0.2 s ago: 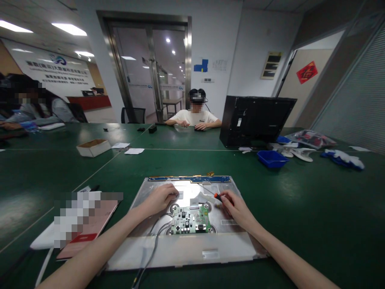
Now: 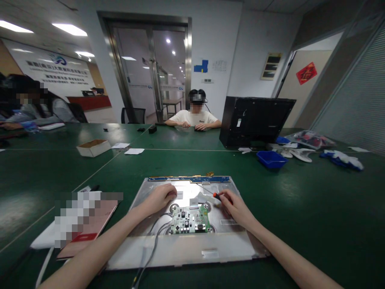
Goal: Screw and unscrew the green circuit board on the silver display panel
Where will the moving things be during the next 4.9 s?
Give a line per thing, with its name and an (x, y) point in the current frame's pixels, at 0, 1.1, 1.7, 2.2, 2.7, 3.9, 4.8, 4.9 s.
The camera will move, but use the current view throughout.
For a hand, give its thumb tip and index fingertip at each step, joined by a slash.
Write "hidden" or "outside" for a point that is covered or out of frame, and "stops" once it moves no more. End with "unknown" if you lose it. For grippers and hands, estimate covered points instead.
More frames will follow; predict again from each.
orange and black screwdriver: (217, 196) (211, 183) (211, 185) (213, 182) (224, 177) (211, 180) (207, 182) (207, 182)
left hand: (175, 195)/(175, 197) (206, 205)/(207, 204) stops
right hand: (221, 196)/(218, 197) (216, 184)/(214, 184) (215, 186)/(213, 186) (216, 185)/(216, 183) (222, 179)/(227, 175) (206, 181)/(211, 174) (204, 187)/(206, 180) (204, 187)/(206, 180)

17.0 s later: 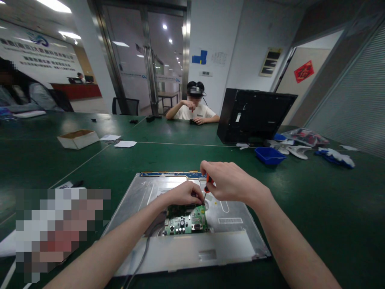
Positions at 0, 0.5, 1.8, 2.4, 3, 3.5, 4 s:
right hand: (209, 184)/(205, 177) (207, 185)/(202, 177) (200, 179)/(206, 176) (204, 182)/(204, 179) (203, 182)/(202, 176) (197, 183)/(204, 177) (208, 186)/(203, 179)

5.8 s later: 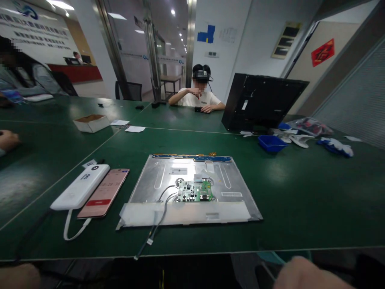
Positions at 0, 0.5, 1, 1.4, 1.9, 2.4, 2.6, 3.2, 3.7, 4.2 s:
orange and black screwdriver: hidden hidden (269, 209) (224, 154) (218, 161) stops

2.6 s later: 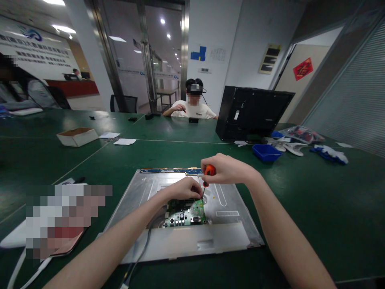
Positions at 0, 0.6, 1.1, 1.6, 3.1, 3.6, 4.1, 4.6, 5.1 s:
right hand: (206, 179)/(208, 176) (204, 179)/(207, 176) (201, 180)/(207, 175) (202, 182)/(205, 174) (203, 178)/(201, 171) (202, 176)/(203, 171) (200, 175)/(206, 173) (202, 176)/(205, 172) (202, 179)/(203, 173)

